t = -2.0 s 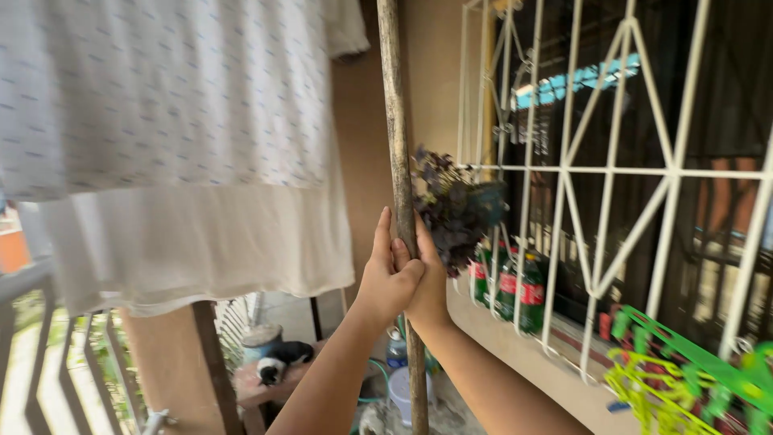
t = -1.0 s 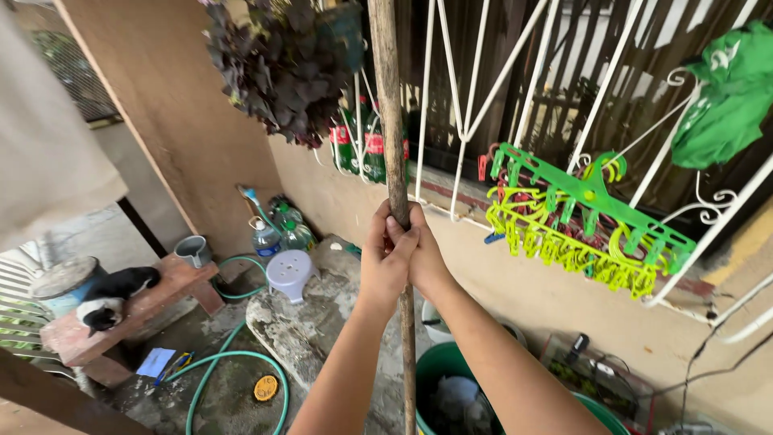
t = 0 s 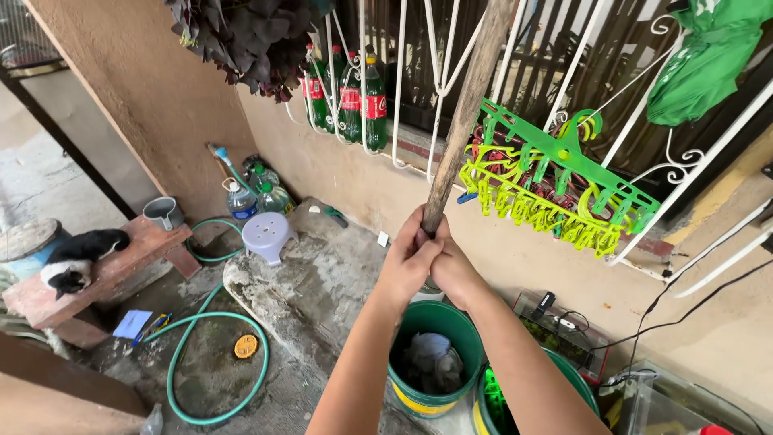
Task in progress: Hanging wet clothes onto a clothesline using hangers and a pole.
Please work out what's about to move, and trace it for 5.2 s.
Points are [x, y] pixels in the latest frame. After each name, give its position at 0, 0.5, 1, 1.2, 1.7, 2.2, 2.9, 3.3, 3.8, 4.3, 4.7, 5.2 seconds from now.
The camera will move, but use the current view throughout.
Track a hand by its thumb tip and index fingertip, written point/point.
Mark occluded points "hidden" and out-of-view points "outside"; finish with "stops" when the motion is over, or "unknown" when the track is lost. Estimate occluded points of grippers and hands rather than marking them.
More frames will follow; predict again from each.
long wooden pole with pink tip: [436, 205] [449, 198] [446, 184] [443, 187] [438, 202] [432, 224] [378, 277] stops
white tank top: [429, 347] [429, 347] [429, 347] [429, 347] [429, 347] [429, 347] [429, 347] [429, 347] [429, 347] [429, 347] [429, 347] [409, 338]
left hand: [438, 242]/[431, 207] [440, 240]/[440, 212] [423, 211]/[431, 209] [420, 214]/[427, 216] [419, 225]/[424, 228] [411, 247]/[414, 246] [400, 278]/[384, 264] [408, 333]/[392, 309] [394, 367]/[385, 334] [401, 365]/[389, 339] [396, 363]/[390, 341] [391, 360]/[388, 340]
right hand: [419, 232]/[416, 219] [424, 235]/[425, 218] [436, 220]/[427, 216] [432, 222]/[440, 217] [414, 232]/[420, 230] [424, 252]/[411, 254] [391, 277]/[417, 256] [406, 342]/[434, 313] [422, 364]/[430, 346] [420, 366]/[422, 358] [411, 371]/[409, 371] [417, 362]/[420, 353]

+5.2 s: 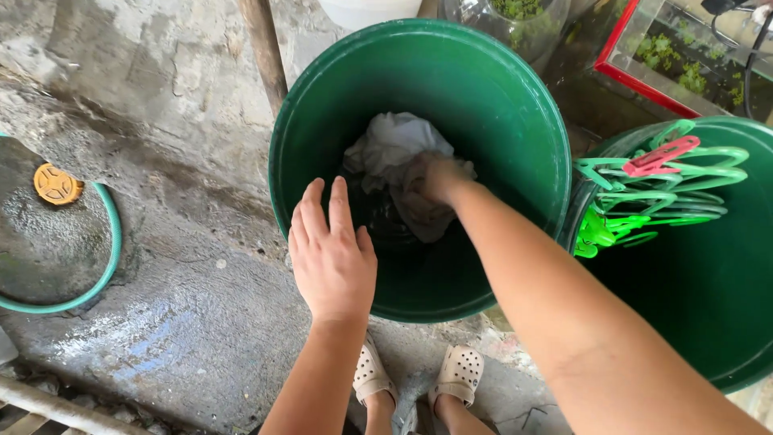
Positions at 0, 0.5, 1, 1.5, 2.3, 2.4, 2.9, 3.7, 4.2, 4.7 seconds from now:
white tank top: [399, 145] [396, 160] [391, 134] [472, 137] [420, 80] [480, 103] [385, 67] [463, 169] hidden hidden
left hand: [358, 228]/[336, 176] [363, 240]/[312, 161] [327, 188]/[318, 142] [405, 116]/[462, 44] outside outside outside [481, 71]/[444, 100] unknown
right hand: [419, 188]/[421, 166] [414, 178]/[407, 192] [546, 130]/[539, 168] [558, 65]/[466, 69] outside outside unknown

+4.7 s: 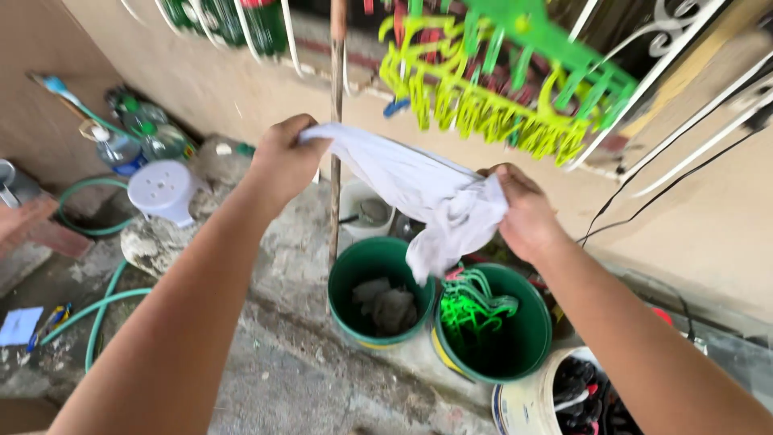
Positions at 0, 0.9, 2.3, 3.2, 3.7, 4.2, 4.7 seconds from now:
white tank top: [423, 193] [359, 84] [333, 156] [406, 228] [394, 220] [481, 295] [519, 336]
left hand: [328, 139]/[326, 142] outside [248, 39]/[263, 58] [241, 42]/[285, 43] [313, 90]/[335, 102] [522, 195]/[536, 220] [614, 316]/[620, 331]
right hand: [498, 168]/[481, 174] [600, 76]/[608, 101] outside/[457, 1] [520, 6]/outside [516, 69]/[483, 48] [554, 196]/[527, 195] [649, 334]/[625, 324]

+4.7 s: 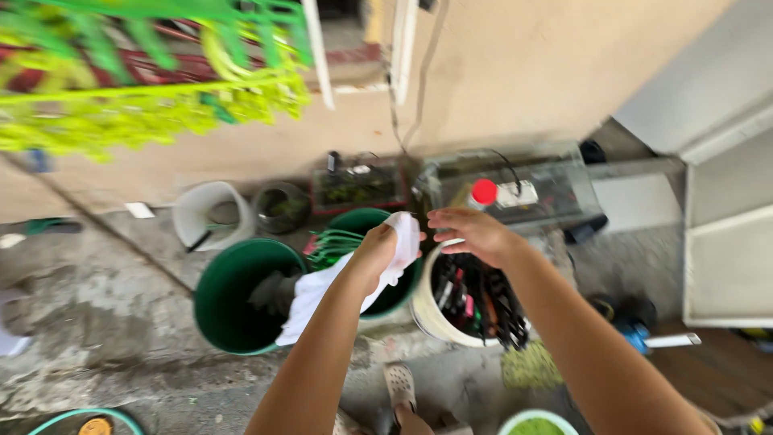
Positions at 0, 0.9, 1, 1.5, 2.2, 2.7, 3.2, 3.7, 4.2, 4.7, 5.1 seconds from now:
white tank top: [338, 278] [360, 281] [360, 275] [357, 250] [129, 302] outside outside [23, 343] [115, 321] [109, 287] [149, 256]
black plastic hanger: hidden [452, 262] [456, 249] [442, 170] outside [90, 62] outside [125, 84] [175, 79] [78, 201] [19, 98]
left hand: [403, 220]/[418, 228] [406, 269]/[410, 271] [406, 267]/[410, 264] [354, 210]/[361, 184] outside/[45, 94] outside outside outside outside outside outside
right hand: [440, 219]/[429, 217] [436, 276]/[437, 277] [447, 262]/[446, 256] [526, 132]/[519, 121] [43, 206]/[2, 152] [128, 41]/outside outside [175, 78]/[195, 29] [221, 74]/[242, 38] [81, 223]/[13, 173] [89, 80]/[39, 3]

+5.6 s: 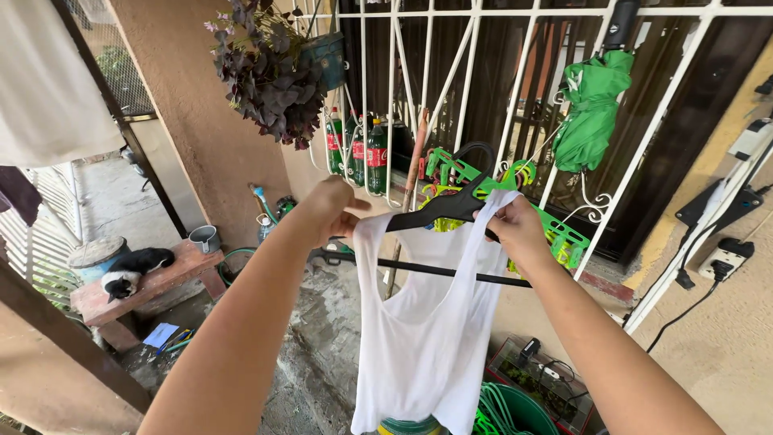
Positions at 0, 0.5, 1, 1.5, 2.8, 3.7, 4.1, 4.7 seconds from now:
long wooden pole with pink tip: [397, 248] [397, 248] [397, 248] [397, 248] [397, 248] [397, 248] [397, 248] [391, 210]
white tank top: [423, 326] [423, 320] [401, 328] [410, 322] [386, 317] [318, 261] [313, 235] [316, 231]
black plastic hanger: [444, 217] [430, 217] [411, 200] [408, 184] [389, 164] [306, 148] [316, 162] [317, 171]
left hand: [348, 193]/[350, 190] [390, 234]/[372, 204] [360, 219]/[342, 216] [352, 211]/[331, 207] [314, 210]/[293, 206] [266, 191]/[246, 192] [280, 197]/[262, 198] [279, 205]/[261, 206]
right hand: [479, 216]/[489, 205] [463, 213]/[465, 198] [498, 190]/[487, 191] [495, 192]/[498, 191] [474, 188]/[480, 183] [430, 197]/[428, 192] [406, 193]/[409, 189] [405, 197]/[420, 187]

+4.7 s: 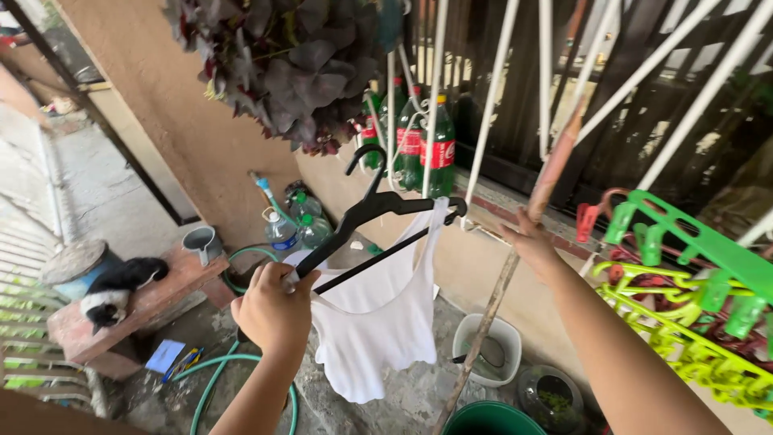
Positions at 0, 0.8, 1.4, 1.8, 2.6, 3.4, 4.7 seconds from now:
white tank top: [372, 314] [364, 371] outside outside outside hidden hidden
black plastic hanger: [372, 211] [367, 166] outside hidden hidden hidden hidden
left hand: [315, 272]/[287, 275] [280, 260]/[235, 265] [7, 218]/outside unknown
right hand: [500, 227]/[520, 207] [642, 131]/outside unknown

